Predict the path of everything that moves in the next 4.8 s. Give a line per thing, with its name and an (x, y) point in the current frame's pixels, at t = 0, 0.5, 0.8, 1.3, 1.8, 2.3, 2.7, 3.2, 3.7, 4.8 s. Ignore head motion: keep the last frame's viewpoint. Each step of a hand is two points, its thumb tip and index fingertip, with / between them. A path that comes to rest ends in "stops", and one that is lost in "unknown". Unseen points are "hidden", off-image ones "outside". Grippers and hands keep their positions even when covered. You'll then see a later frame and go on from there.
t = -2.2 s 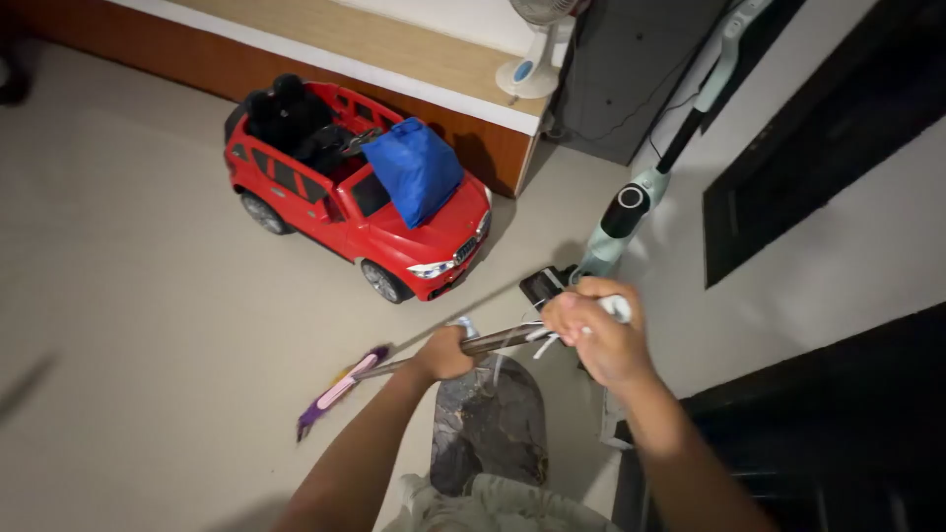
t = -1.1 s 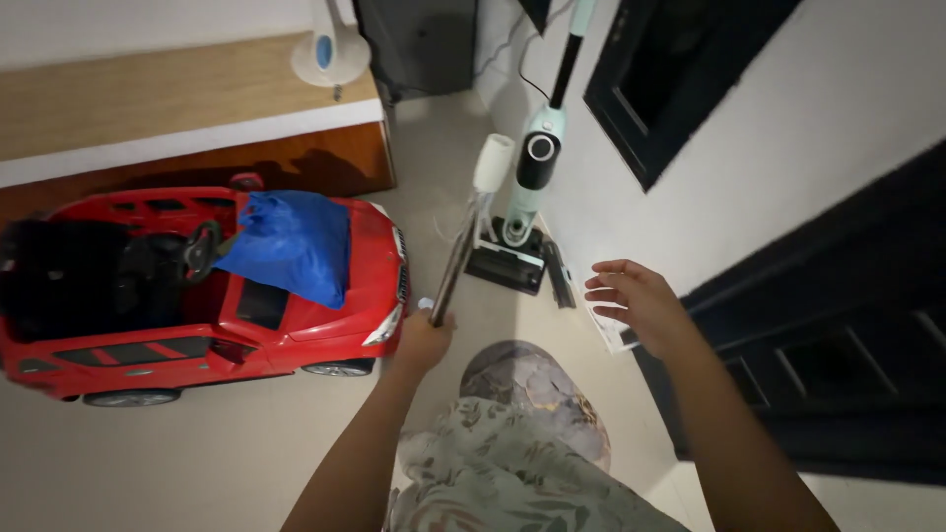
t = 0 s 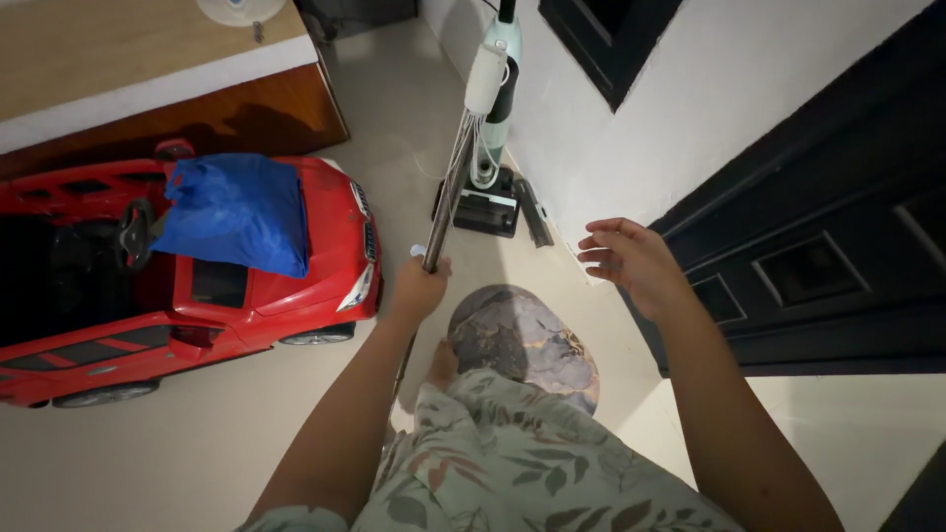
broom with metal handle and pink-purple head: (424, 284) (425, 287) (423, 282) (408, 284) (332, 292) (330, 220) (383, 112) (386, 98) (388, 112) (437, 232)
mint-green upright vacuum cleaner: (506, 74) (506, 74) (506, 74) (506, 74) (506, 74) (506, 74) (506, 74) (495, 59) (497, 66) (487, 139)
left hand: (446, 259)/(442, 270) (447, 261)/(443, 272) (445, 256)/(440, 268) (429, 258)/(424, 269) (342, 259)/(342, 275) (341, 195)/(342, 217) (392, 94)/(386, 106) (394, 80)/(391, 99) (394, 94)/(389, 113) (443, 218)/(433, 223)
right hand: (599, 236)/(590, 232) (605, 244)/(594, 241) (592, 250)/(581, 248) (561, 241)/(551, 240) (467, 209)/(460, 210) (442, 119)/(435, 123) outside outside outside (533, 221)/(540, 223)

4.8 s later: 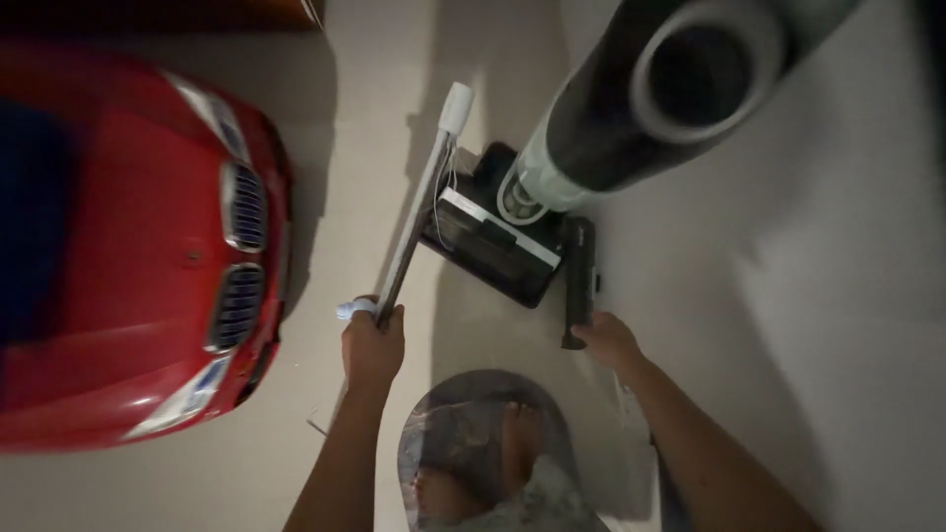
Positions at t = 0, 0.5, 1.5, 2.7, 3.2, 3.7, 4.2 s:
broom with metal handle and pink-purple head: (377, 332) (390, 324) (381, 326) (357, 329) (343, 356) (197, 465) (209, 277)
mint-green upright vacuum cleaner: (695, 81) (695, 81) (695, 81) (593, 150) (713, 84) (719, 92) hidden
long black vacuum attachment: (578, 282) (581, 281) (581, 311) hidden hidden hidden hidden
left hand: (399, 308)/(379, 304) (406, 305)/(392, 299) (396, 308)/(383, 303) (371, 311)/(356, 305) (365, 332)/(345, 332) (212, 412)/(223, 419) (231, 228)/(239, 251)
right hand: (572, 329)/(583, 325) (569, 298)/(591, 291) (563, 322)/(593, 310) (477, 263)/(507, 226) (489, 270)/(523, 230) (901, 88)/(879, 37) unknown

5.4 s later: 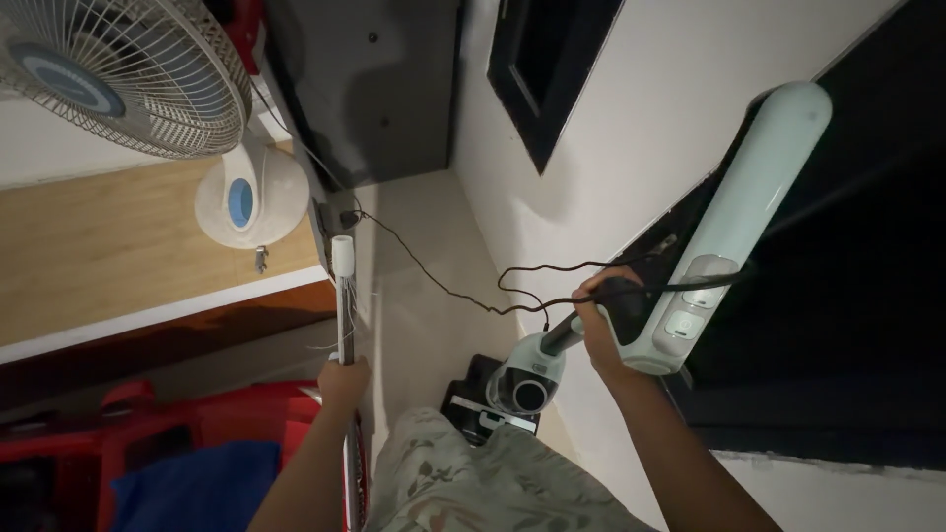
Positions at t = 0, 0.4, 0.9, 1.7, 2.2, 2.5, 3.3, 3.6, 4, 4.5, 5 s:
broom with metal handle and pink-purple head: (346, 377) (348, 377) (347, 375) (328, 376) (318, 385) (322, 388) (313, 387) (311, 387) (298, 384) (295, 374) (295, 374)
mint-green upright vacuum cleaner: (529, 387) (529, 392) (531, 391) (495, 344) (466, 300) (475, 291) (457, 284) (446, 265) (432, 224) (435, 214) (444, 216)
left hand: (361, 357)/(351, 364) (362, 359)/(355, 366) (360, 357)/(354, 365) (343, 358)/(336, 366) (332, 361)/(328, 373) (332, 364)/(327, 381) (322, 359)/(318, 377) (320, 360)/(316, 378) (311, 360)/(308, 375) (307, 351)/(302, 363) (307, 351)/(297, 360)
right hand: (574, 293)/(588, 292) (573, 291)/(589, 288) (574, 291)/(590, 287) (523, 234)/(533, 232) (466, 181)/(472, 176) (471, 175)/(479, 163) (455, 168)/(457, 171) (440, 143)/(444, 141) (414, 95)/(419, 89) (417, 76)/(417, 64) (469, 144)/(489, 98)

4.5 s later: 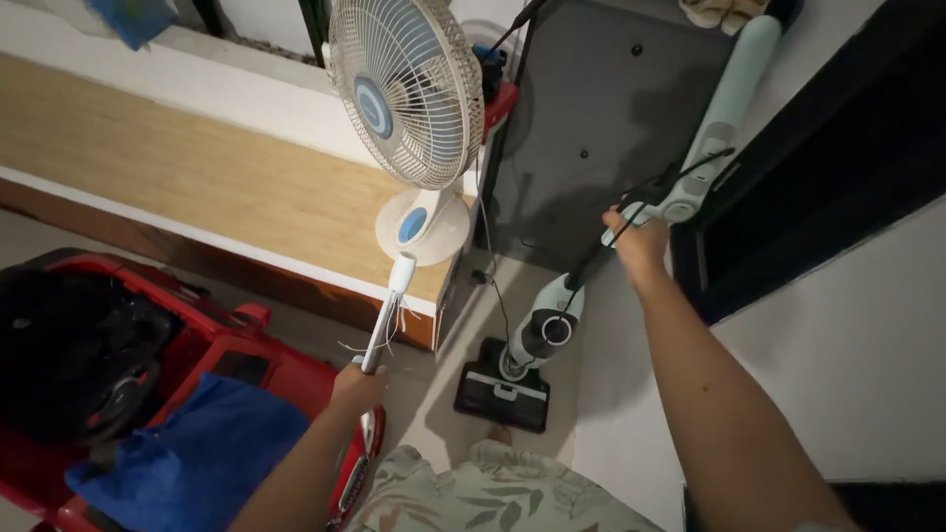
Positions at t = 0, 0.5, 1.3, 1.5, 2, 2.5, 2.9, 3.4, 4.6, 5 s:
broom with metal handle and pink-purple head: (364, 381) (364, 381) outside outside outside outside (673, 393) (712, 497) outside outside
left hand: (384, 369)/(374, 376) (384, 369)/(372, 370) outside outside outside outside (656, 369)/(665, 378) (744, 494)/(714, 471) outside outside
right hand: (610, 213)/(615, 203) (623, 287)/(664, 257) outside outside unknown

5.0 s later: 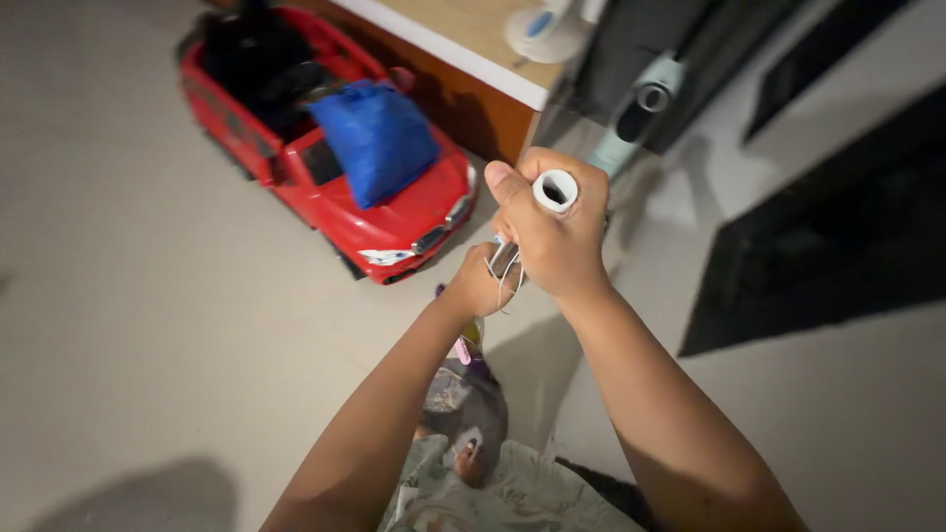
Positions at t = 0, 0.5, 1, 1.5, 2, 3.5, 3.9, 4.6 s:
broom with metal handle and pink-purple head: (488, 278) (395, 224) (518, 161) (477, 165) (466, 184) (569, 74) (600, 82) (409, 217)
left hand: (519, 267)/(516, 271) (449, 220)/(431, 217) (575, 160)/(571, 155) (517, 170)/(500, 185) (495, 183)/(485, 186) (594, 81)/(576, 82) (635, 78)/(611, 107) (447, 202)/(429, 211)
right hand: (497, 166)/(530, 217) (433, 67)/(447, 88) (484, 88)/(526, 94) (521, 15)/(548, 42) (553, 33)/(575, 52) outside/(604, 9) outside (439, 80)/(457, 113)

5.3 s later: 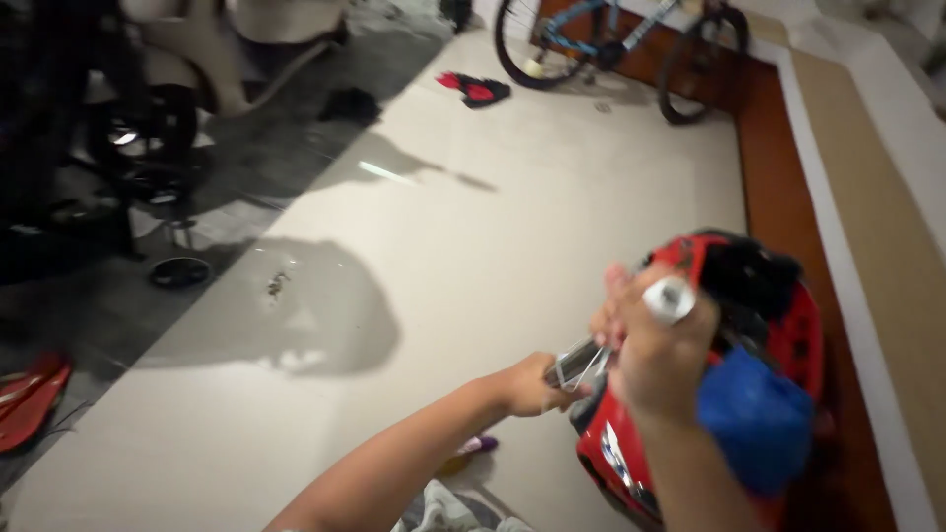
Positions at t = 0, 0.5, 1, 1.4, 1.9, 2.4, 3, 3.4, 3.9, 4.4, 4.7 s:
broom with metal handle and pink-purple head: (540, 380) (405, 312) (244, 485) (310, 280) (92, 389) (1, 354) outside (73, 153) (46, 108) (69, 98) (58, 48)
left hand: (589, 393)/(561, 403) (451, 304)/(443, 288) (275, 460)/(267, 439) (344, 255)/(338, 267) (165, 361)/(148, 350) (111, 332)/(106, 315) (104, 220)/(91, 221) (176, 169)/(164, 160) (148, 130)/(145, 135) (156, 131)/(158, 128) (147, 87)/(153, 95)
right hand: (618, 279)/(635, 315) (536, 159)/(536, 186) (295, 373)/(322, 380) (266, 182)/(308, 192) (118, 215)/(143, 236) outside outside (15, 37)/(32, 52) outside outside/(2, 63) outside

